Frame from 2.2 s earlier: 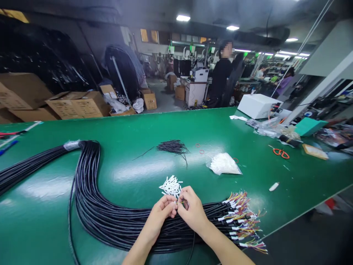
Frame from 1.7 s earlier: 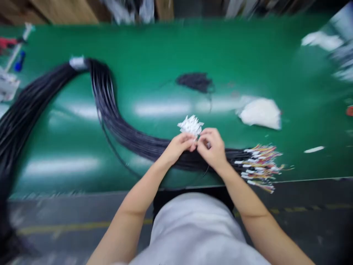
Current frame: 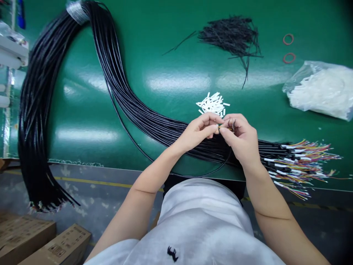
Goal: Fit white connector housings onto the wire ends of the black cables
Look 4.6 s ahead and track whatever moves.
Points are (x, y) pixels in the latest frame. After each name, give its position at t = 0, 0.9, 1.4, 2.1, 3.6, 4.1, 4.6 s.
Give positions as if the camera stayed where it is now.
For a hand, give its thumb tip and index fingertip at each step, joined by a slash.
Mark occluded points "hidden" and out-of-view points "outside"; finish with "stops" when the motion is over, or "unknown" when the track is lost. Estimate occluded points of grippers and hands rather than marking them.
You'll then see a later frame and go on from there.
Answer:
single black cable with colored wire ends: (134, 143) (134, 142) (132, 142) (132, 141) (139, 149) (135, 144) (134, 146)
white connector housing: (218, 127) (218, 126) (217, 127) (216, 128) (221, 128) (222, 122) (215, 129)
left hand: (222, 127)/(220, 125) (222, 123)/(219, 124) (224, 126)/(217, 128) (223, 125)/(219, 124) (223, 133)/(222, 128) (222, 124)/(225, 122) (198, 119)/(220, 121)

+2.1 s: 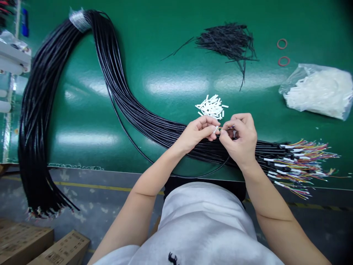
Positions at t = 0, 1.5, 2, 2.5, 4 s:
single black cable with colored wire ends: (133, 144) (139, 152) (136, 147) (135, 149) (134, 154)
white connector housing: (216, 130) (221, 129) (221, 124) (215, 131) (213, 131)
left hand: (222, 127)/(218, 125) (222, 135)/(221, 130) (221, 126)/(224, 124) (198, 122)/(219, 123) (215, 132)/(214, 126)

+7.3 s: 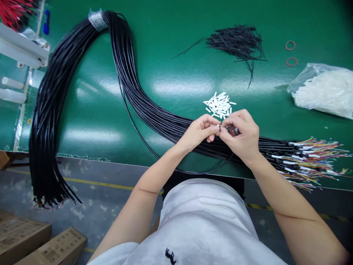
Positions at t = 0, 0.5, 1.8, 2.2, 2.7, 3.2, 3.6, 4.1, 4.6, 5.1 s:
white connector housing: (218, 127) (218, 126) (215, 120) (215, 120) (213, 120) (217, 123) (217, 124) (218, 125) (218, 127) (213, 121)
left hand: (226, 126)/(218, 125) (224, 126)/(218, 124) (219, 118)/(216, 121) (219, 118)/(216, 122) (219, 123)/(219, 118) (222, 121)/(219, 123) (221, 122)/(217, 122) (223, 125)/(217, 123) (226, 128)/(216, 125) (217, 121)/(218, 118)
right hand: (222, 127)/(222, 130) (221, 127)/(222, 129) (230, 118)/(235, 115) (222, 124)/(231, 115) (221, 125)/(226, 125) (224, 124)/(223, 127) (224, 126)/(222, 128) (225, 127)/(223, 129) (223, 128)/(222, 130) (224, 124)/(225, 124)

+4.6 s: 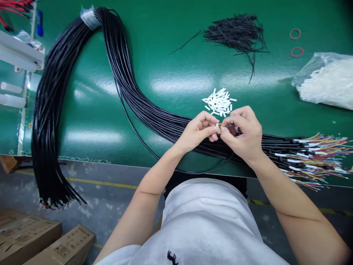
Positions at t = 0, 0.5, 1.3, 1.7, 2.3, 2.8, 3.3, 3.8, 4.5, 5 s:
single black cable with colored wire ends: (141, 140) (141, 140) (141, 140) (141, 140) (141, 138) (142, 137) (145, 136) (148, 131) stops
white connector housing: (217, 126) (213, 120) (211, 118) (213, 122) (208, 117) (209, 119) (205, 122) stops
left hand: (225, 127)/(216, 124) (217, 120)/(218, 116) (215, 117)/(215, 117) (214, 121)/(215, 123) (212, 116)/(210, 115) (212, 118)/(212, 118) (217, 123)/(207, 121) (217, 125)/(199, 126) (216, 125)/(203, 126) (214, 130)/(215, 122)
right hand: (223, 126)/(222, 129) (224, 122)/(225, 123) (232, 110)/(232, 116) (235, 113)/(234, 116) (233, 112)/(233, 116) (227, 118)/(229, 116) (229, 119)/(233, 122) (228, 125)/(228, 124) (235, 122)/(225, 124) (230, 123)/(225, 122)

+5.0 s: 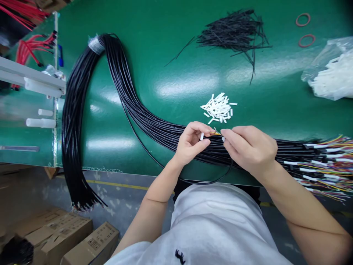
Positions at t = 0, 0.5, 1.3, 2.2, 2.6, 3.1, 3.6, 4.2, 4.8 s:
white connector housing: (202, 136) (204, 136) (207, 136) (204, 137) (204, 137) (205, 137) (208, 142) (206, 135) (201, 120)
left hand: (211, 142)/(209, 134) (211, 140)/(212, 132) (215, 143)/(213, 132) (211, 139)/(214, 135) (210, 139)/(213, 135) (211, 139)/(215, 136) (214, 149)/(216, 138) (219, 141)/(217, 125) (208, 127)/(200, 121)
right hand: (228, 132)/(222, 132) (229, 132)/(219, 134) (226, 133)/(219, 133) (230, 134)/(225, 140) (231, 134)/(226, 141) (228, 134)/(225, 142) (227, 138)/(225, 143) (222, 135)/(220, 139) (217, 136)/(222, 120)

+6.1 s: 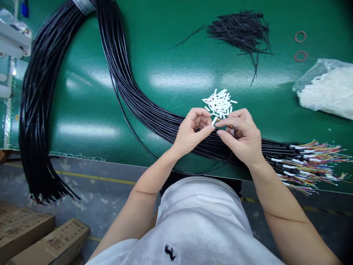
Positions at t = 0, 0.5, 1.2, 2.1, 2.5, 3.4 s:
white connector housing: (214, 121) (216, 124) (216, 126) (217, 127) (217, 127) (209, 123)
left hand: (219, 129)/(209, 117) (219, 127)/(218, 121) (220, 129)/(217, 123) (221, 132)/(216, 126) (221, 132)/(217, 126) (213, 122)/(214, 119)
right hand: (219, 130)/(217, 128) (222, 128)/(221, 130) (223, 126)/(221, 129) (223, 127)/(221, 131) (222, 128)/(220, 130) (234, 115)/(228, 119)

